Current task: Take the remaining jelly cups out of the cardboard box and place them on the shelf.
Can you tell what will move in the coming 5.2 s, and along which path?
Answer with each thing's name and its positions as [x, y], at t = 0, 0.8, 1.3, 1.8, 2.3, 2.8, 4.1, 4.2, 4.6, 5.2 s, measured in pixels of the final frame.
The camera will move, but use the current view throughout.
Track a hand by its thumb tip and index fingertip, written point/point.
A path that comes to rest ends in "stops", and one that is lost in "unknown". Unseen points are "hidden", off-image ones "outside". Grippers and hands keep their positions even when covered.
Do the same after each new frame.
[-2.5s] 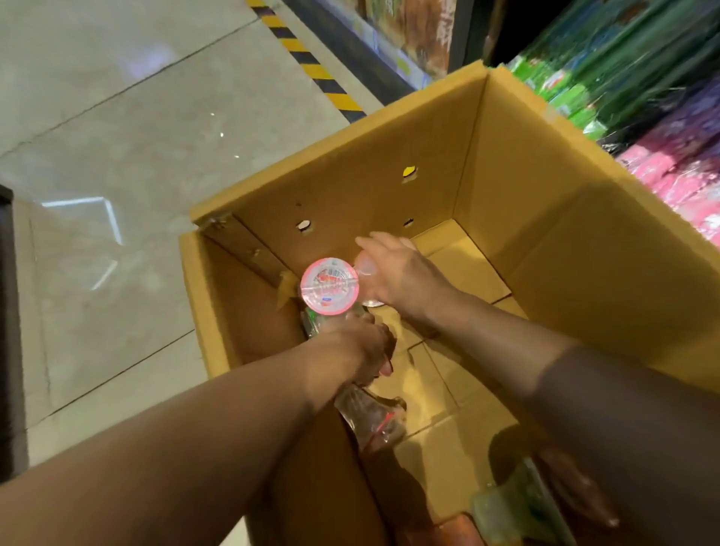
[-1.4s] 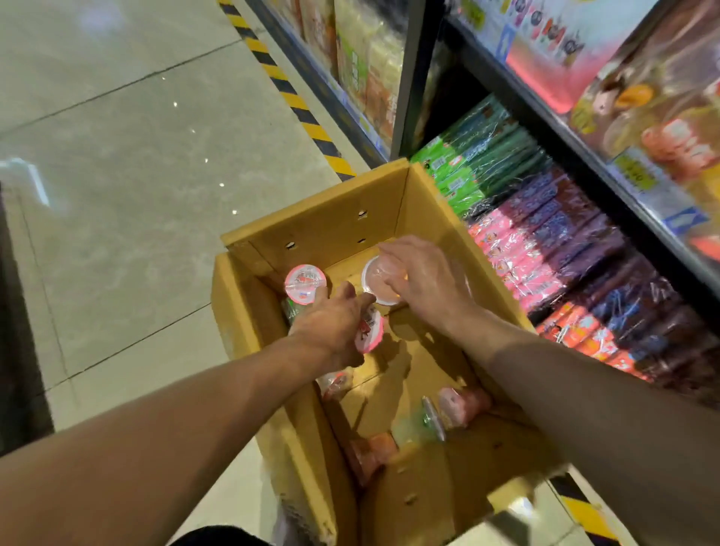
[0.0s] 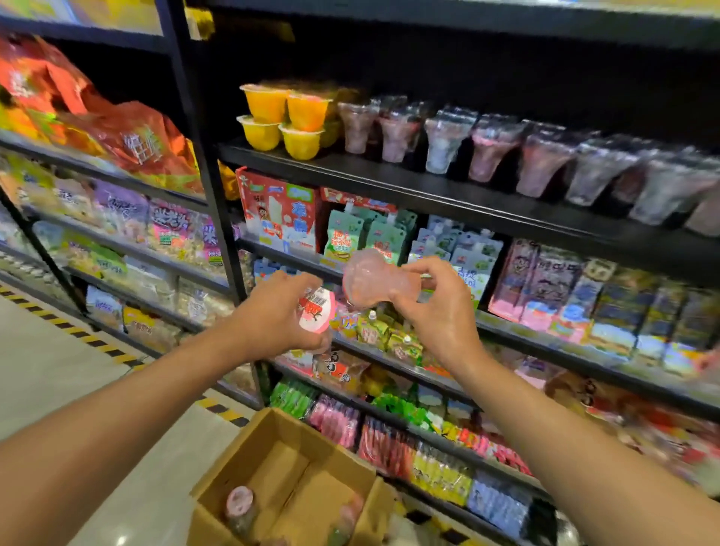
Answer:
pink jelly cup: [316, 311] outside outside outside outside outside outside outside outside outside
pale pink jelly cup: [377, 280] outside outside outside outside outside outside outside outside outside
left hand: [333, 348]/[324, 292] outside/[717, 275] outside outside outside outside outside outside outside outside
right hand: [392, 294]/[401, 275] outside outside outside outside outside outside outside outside outside

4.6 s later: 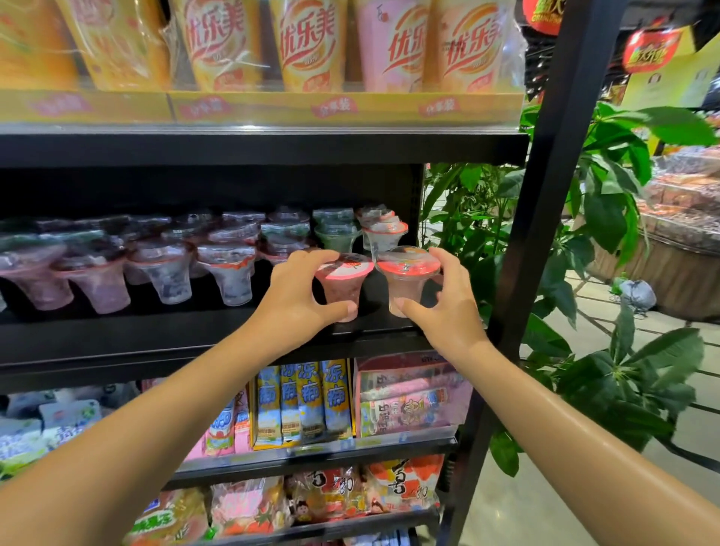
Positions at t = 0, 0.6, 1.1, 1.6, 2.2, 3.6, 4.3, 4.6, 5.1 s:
pink jelly cup: [343, 286] [340, 292] [344, 284] [345, 269] [351, 261] [316, 290] hidden hidden hidden
pale pink jelly cup: [406, 278] [405, 280] [403, 277] [399, 265] [396, 259] hidden hidden hidden hidden
left hand: [355, 305]/[336, 253] [353, 344]/[341, 299] [361, 334]/[349, 293] [363, 312]/[350, 280] [367, 305]/[353, 278] outside outside outside outside
right hand: [396, 301]/[428, 250] [402, 328]/[407, 296] [393, 327]/[395, 294] [388, 311]/[391, 280] [384, 300]/[388, 282] outside outside outside outside

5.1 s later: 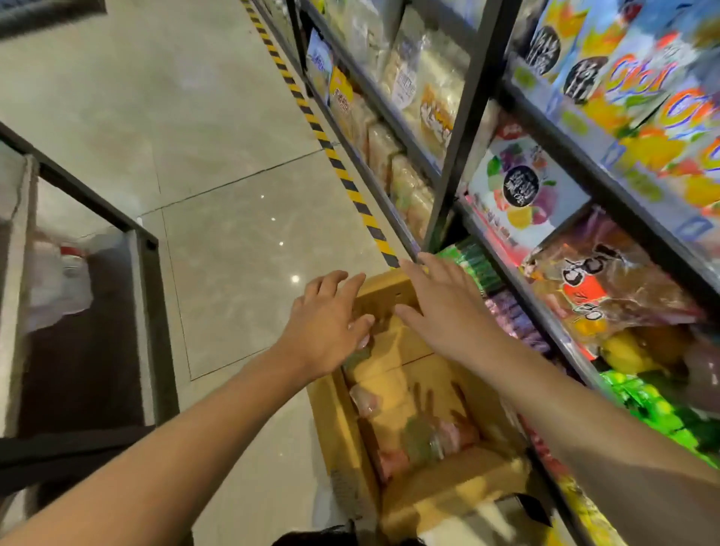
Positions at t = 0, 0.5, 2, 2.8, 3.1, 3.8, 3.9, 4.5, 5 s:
pink jelly cup: [363, 340] [362, 338] hidden [382, 299] [395, 232] outside hidden hidden hidden
clear jelly cup with red rim: [364, 401] [364, 401] [371, 399] [408, 346] [464, 266] hidden hidden hidden hidden
left hand: [370, 313]/[361, 269] [366, 347]/[362, 320] [365, 355]/[370, 329] [385, 323]/[381, 277] [400, 253]/[410, 150] unknown
right hand: [395, 301]/[403, 253] [375, 366]/[378, 338] [376, 393]/[368, 385] [431, 343]/[429, 339] [519, 252]/[522, 246] unknown

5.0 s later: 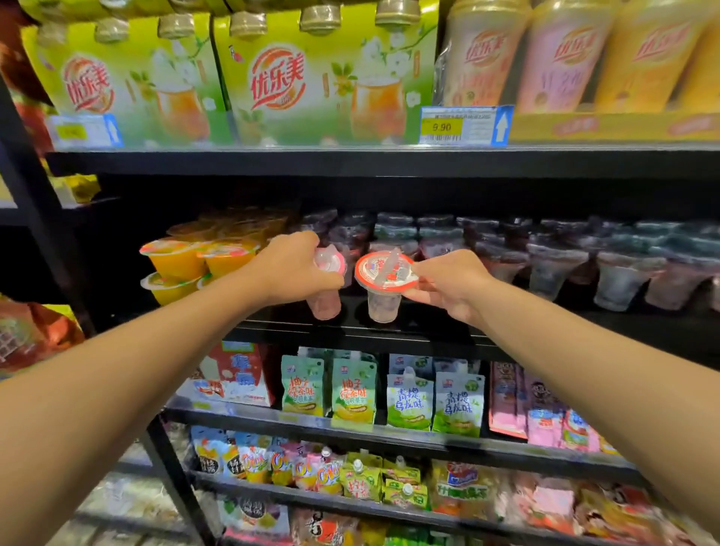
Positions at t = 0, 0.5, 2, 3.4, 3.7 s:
pink jelly cup: [326, 283] [346, 295] [309, 287] [316, 265] [316, 265]
clear jelly cup with red rim: [386, 283] [403, 291] [358, 287] [373, 267] [373, 267]
left hand: [341, 277]/[318, 254] [351, 280]/[331, 262] [317, 267]/[305, 234] [275, 455]/[270, 409] outside/[281, 510]
right hand: [408, 273]/[408, 274] [414, 277]/[412, 283] [370, 264]/[367, 268] [299, 456]/[303, 415] outside/[313, 500]

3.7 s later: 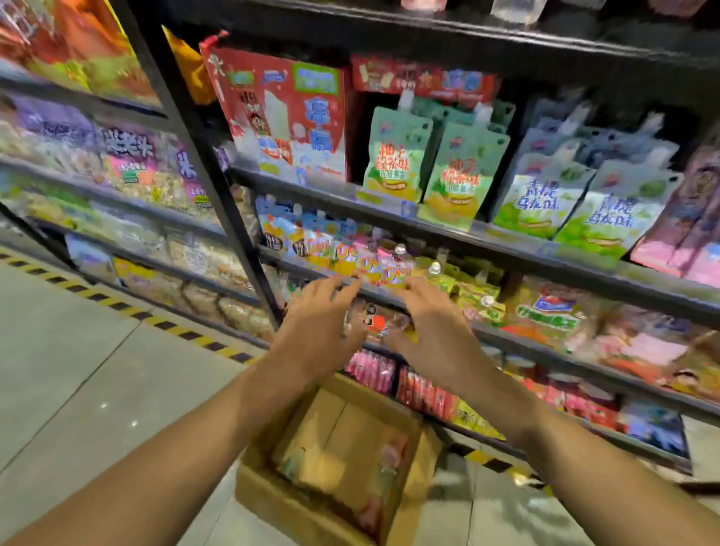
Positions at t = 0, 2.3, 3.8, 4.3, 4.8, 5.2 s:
green jelly cup: [380, 482] [380, 479] [296, 395] [295, 246] outside outside
pink jelly cup: [393, 453] [387, 459] [347, 356] [472, 200] outside outside
left hand: [363, 324]/[356, 285] [387, 478]/[384, 464] [311, 416]/[298, 390] [338, 297]/[321, 232] outside outside
right hand: [389, 324]/[393, 283] [393, 451]/[386, 449] [376, 350]/[366, 337] [540, 204]/[515, 168] outside outside

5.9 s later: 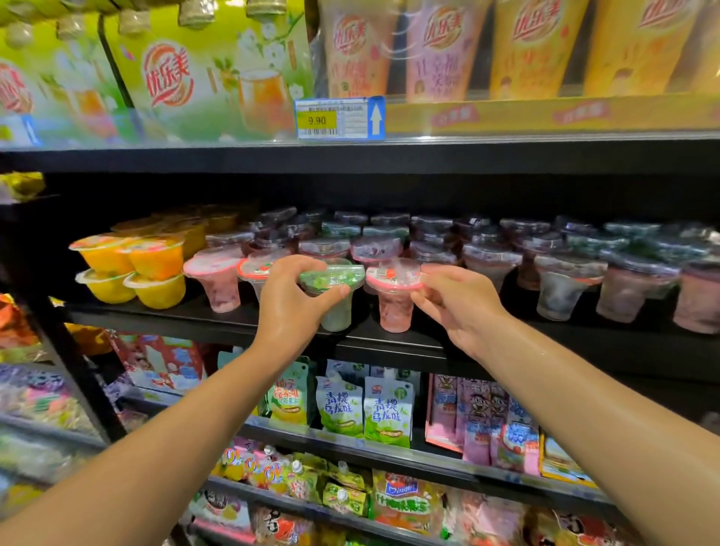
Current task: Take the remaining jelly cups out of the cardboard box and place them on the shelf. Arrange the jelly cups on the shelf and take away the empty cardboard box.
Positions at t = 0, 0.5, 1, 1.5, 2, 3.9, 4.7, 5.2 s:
left hand: [344, 286]/[327, 268] [332, 286]/[314, 255] [289, 374]/[285, 355] [170, 508]/[168, 454] outside outside outside outside
right hand: [420, 284]/[418, 274] [413, 273]/[414, 266] [336, 363]/[324, 355] [188, 491]/[191, 437] outside unknown

